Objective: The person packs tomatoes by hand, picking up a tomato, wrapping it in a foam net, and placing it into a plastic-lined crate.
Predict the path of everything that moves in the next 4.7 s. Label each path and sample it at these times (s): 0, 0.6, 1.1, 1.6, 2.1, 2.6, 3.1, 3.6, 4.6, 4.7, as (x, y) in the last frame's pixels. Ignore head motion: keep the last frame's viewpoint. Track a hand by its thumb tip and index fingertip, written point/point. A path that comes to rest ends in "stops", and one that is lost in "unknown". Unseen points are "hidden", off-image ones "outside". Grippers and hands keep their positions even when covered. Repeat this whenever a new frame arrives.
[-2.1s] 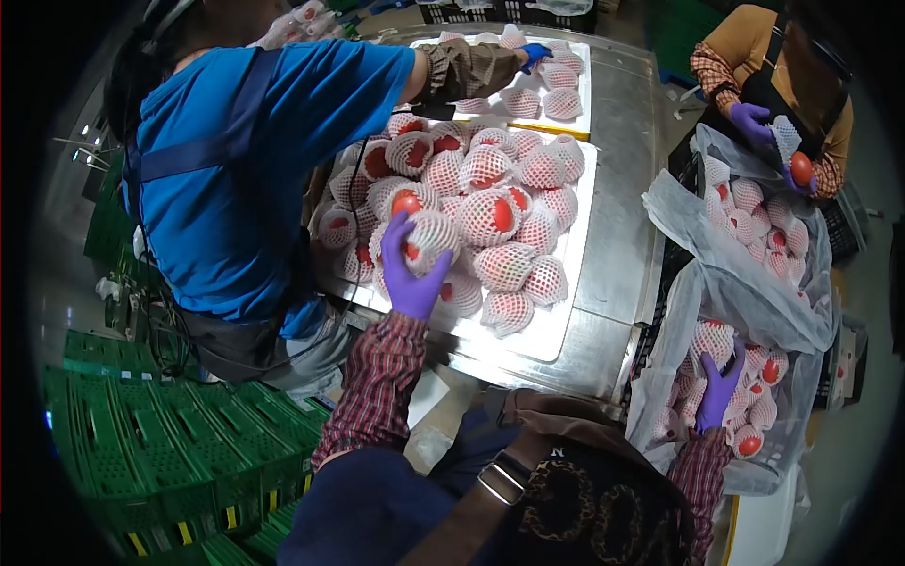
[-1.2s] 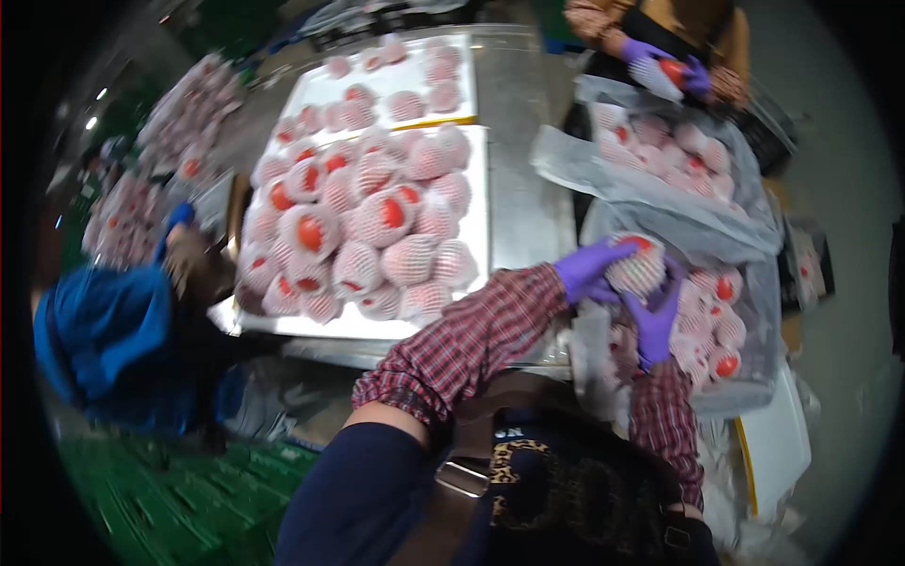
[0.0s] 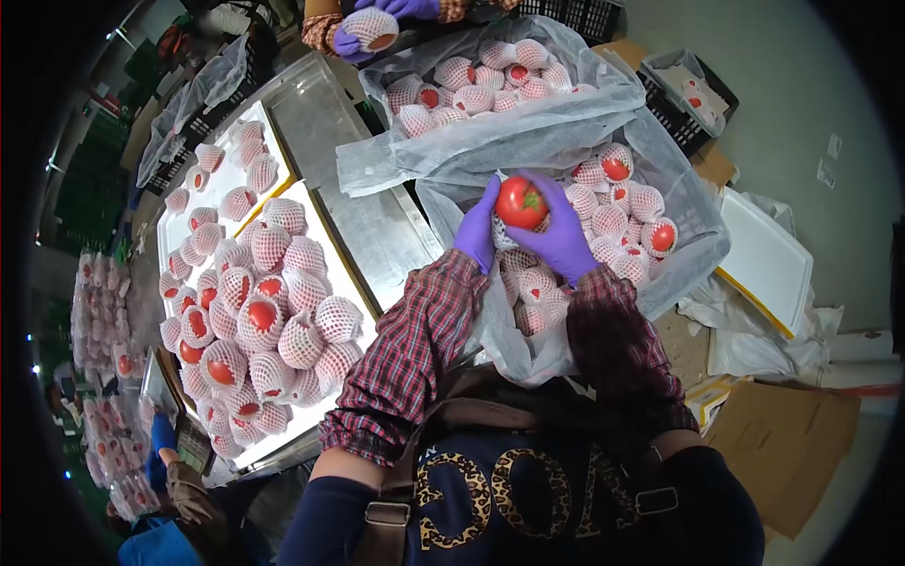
tomato in white foam net: (520, 205) (528, 200) (529, 215) (526, 202) (239, 205) (191, 199) stops
tomato in white foam net: hidden hidden hidden hidden hidden hidden hidden (528, 239) (542, 204) (538, 208)
left hand: (495, 186)/(513, 187) (504, 186)/(528, 188) (513, 193)/(537, 196) (523, 215)/(504, 179) (218, 175)/(221, 188) (267, 99)/(272, 96) (521, 208)/(527, 204) (510, 203)/(515, 195) (545, 232)/(525, 184) (541, 218)/(530, 191)
right hand: (512, 231)/(526, 175) (558, 189)/(549, 187) (561, 188)/(548, 177) (557, 201)/(549, 188) (519, 289)/(519, 272) (528, 303)/(528, 275) (531, 300)/(528, 272) (531, 300)/(528, 268) (571, 192)/(561, 187) (571, 194)/(565, 189)

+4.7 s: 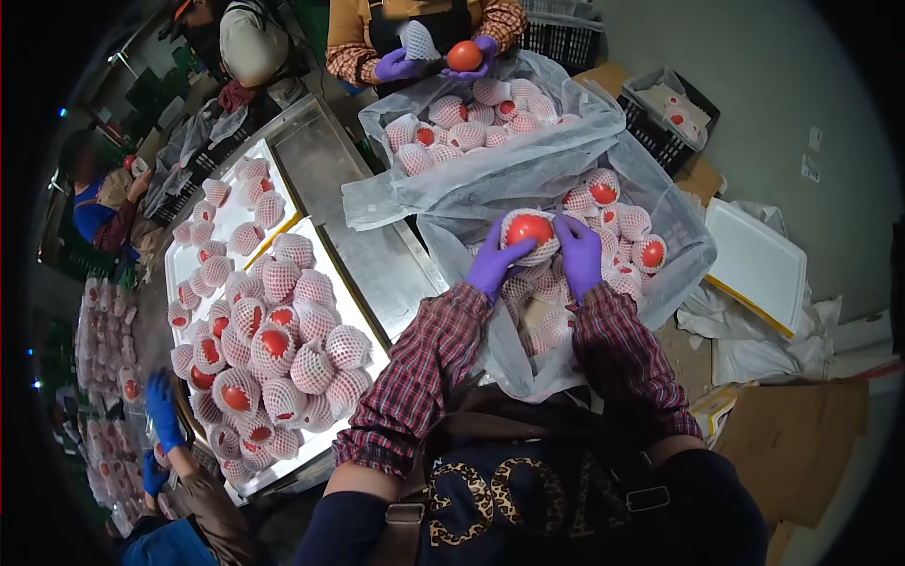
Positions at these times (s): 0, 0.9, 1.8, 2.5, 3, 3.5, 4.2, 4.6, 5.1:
tomato in white foam net: (529, 235) (526, 227) (521, 235) (529, 233) (533, 242) (525, 236) (504, 234) (179, 353) (212, 422)
left hand: (531, 243)/(521, 220) (496, 219)/(504, 209) (504, 222)/(509, 220) (517, 229)/(518, 220) (515, 225)/(536, 233) (507, 231)/(523, 220) (504, 226)/(482, 208) (182, 345)/(163, 346) (218, 418)/(191, 432)
right hand: (559, 220)/(553, 216) (518, 259)/(538, 201) (514, 267)/(526, 207) (554, 217)/(540, 237) (535, 230)/(540, 211) (541, 236)/(529, 225) (537, 234)/(536, 217) (525, 247)/(517, 235) (549, 345)/(542, 324)

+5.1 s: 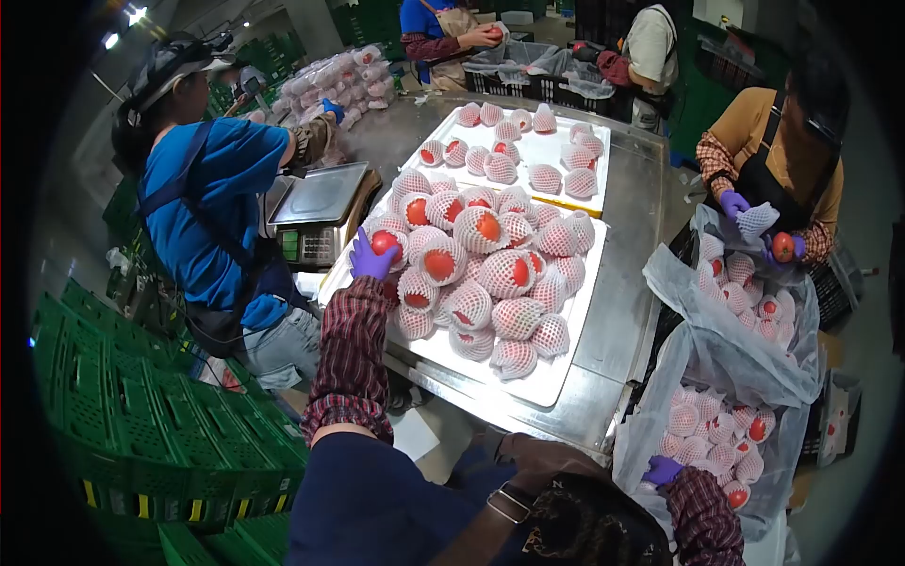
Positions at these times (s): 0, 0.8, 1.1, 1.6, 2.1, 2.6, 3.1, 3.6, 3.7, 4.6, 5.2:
tomato in white foam net: hidden (717, 400) (714, 394) (717, 405) (715, 395) (729, 398) (731, 401) (730, 411) (730, 411) (731, 406) (862, 404)
left hand: (395, 247)/(359, 225) (735, 388)/(733, 385) (717, 398)/(715, 367) (729, 379)/(735, 390) (716, 379)/(721, 377) (714, 363)/(721, 361) (733, 405)/(741, 392) (730, 419)/(742, 401) (728, 419)/(741, 401) (721, 393)/(719, 391) (712, 374)/(713, 379)
right hand: (637, 480)/(646, 464) (723, 408)/(747, 391) (729, 403)/(728, 397) (729, 415)/(732, 403) (706, 408)/(743, 388) (714, 410)/(751, 392) (732, 411)/(754, 391) (754, 417)/(753, 399) (758, 418)/(753, 400) (718, 412)/(745, 401) (802, 409)/(795, 417)

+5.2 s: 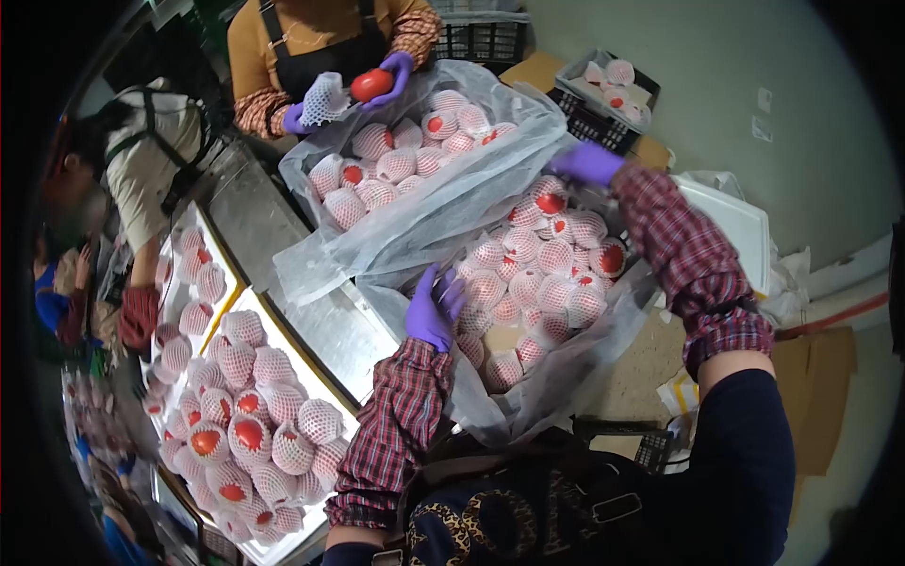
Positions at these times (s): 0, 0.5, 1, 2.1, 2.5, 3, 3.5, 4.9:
tomato in white foam net: hidden hidden (526, 220) (461, 271) (450, 274) (508, 234) (477, 258) (460, 266)
left hand: (430, 272)/(441, 266) (441, 268)/(458, 261) (445, 263)/(463, 261) (457, 295)/(445, 258) (411, 268)/(438, 254) (453, 277)/(450, 259) (475, 282)/(447, 257) (418, 272)/(453, 253)
right hand: (556, 158)/(561, 167) (538, 201)/(532, 174) (539, 222)/(541, 184) (477, 268)/(469, 244) (494, 243)/(501, 213) (532, 220)/(502, 217) (498, 238)/(487, 249) (475, 270)/(454, 266)

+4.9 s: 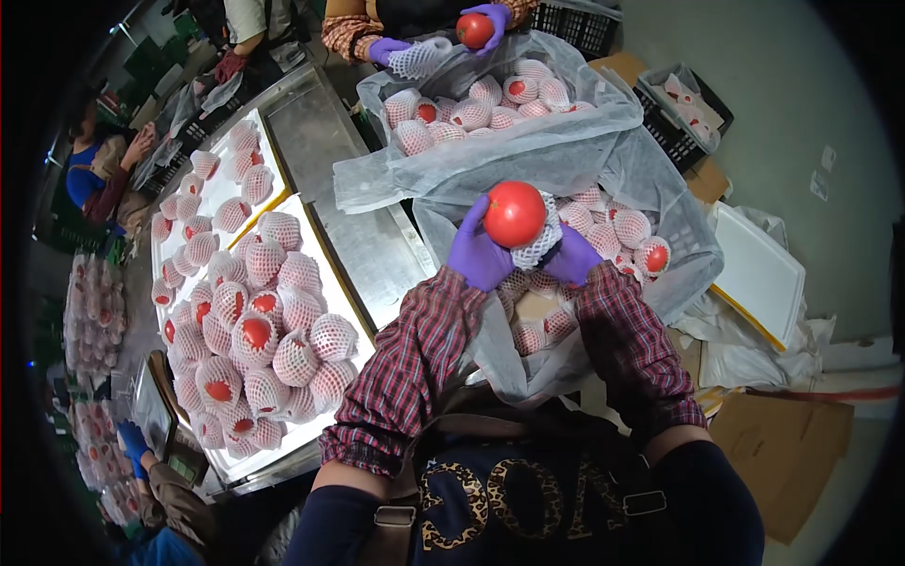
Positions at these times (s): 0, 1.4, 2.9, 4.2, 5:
tomato in white foam net: (518, 216) (216, 184) stops
left hand: (486, 200)/(520, 194) (365, 113)/(389, 103) (519, 202)/(519, 193) (540, 225)/(516, 193) (509, 206)/(508, 199)
right hand: (535, 220)/(514, 213) (524, 283)/(531, 281) (555, 199)/(556, 180) (558, 190)/(539, 210) (529, 216)/(538, 190)

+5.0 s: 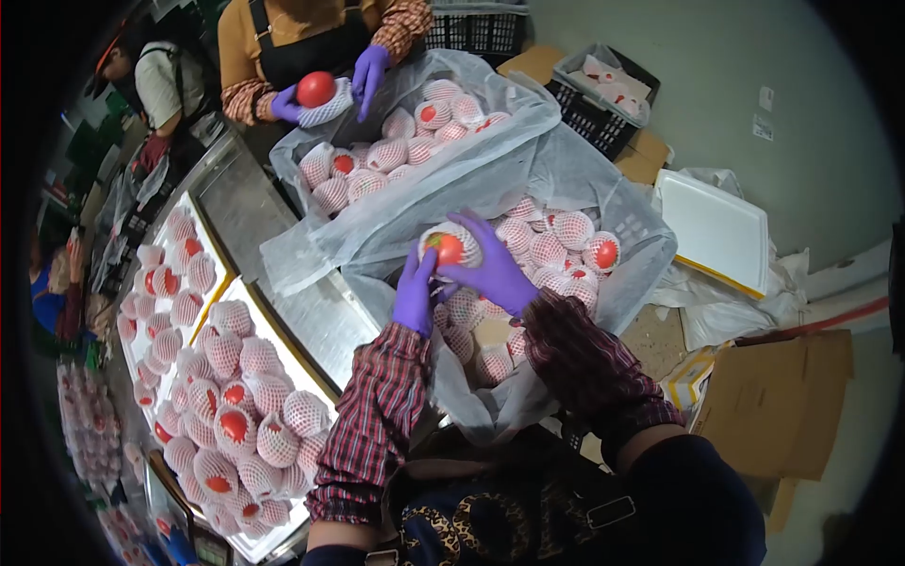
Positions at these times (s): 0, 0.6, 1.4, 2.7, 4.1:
tomato in white foam net: hidden hidden (440, 244) (459, 225) (449, 249)
left hand: (433, 253)/(434, 242) (409, 251)/(425, 247) (413, 245)/(431, 243) (436, 279)/(431, 269) (426, 248)/(443, 243)
right hand: (454, 261)/(457, 231) (548, 145)/(556, 153) (438, 265)/(441, 215) (464, 233)/(462, 208) (446, 244)/(447, 223)

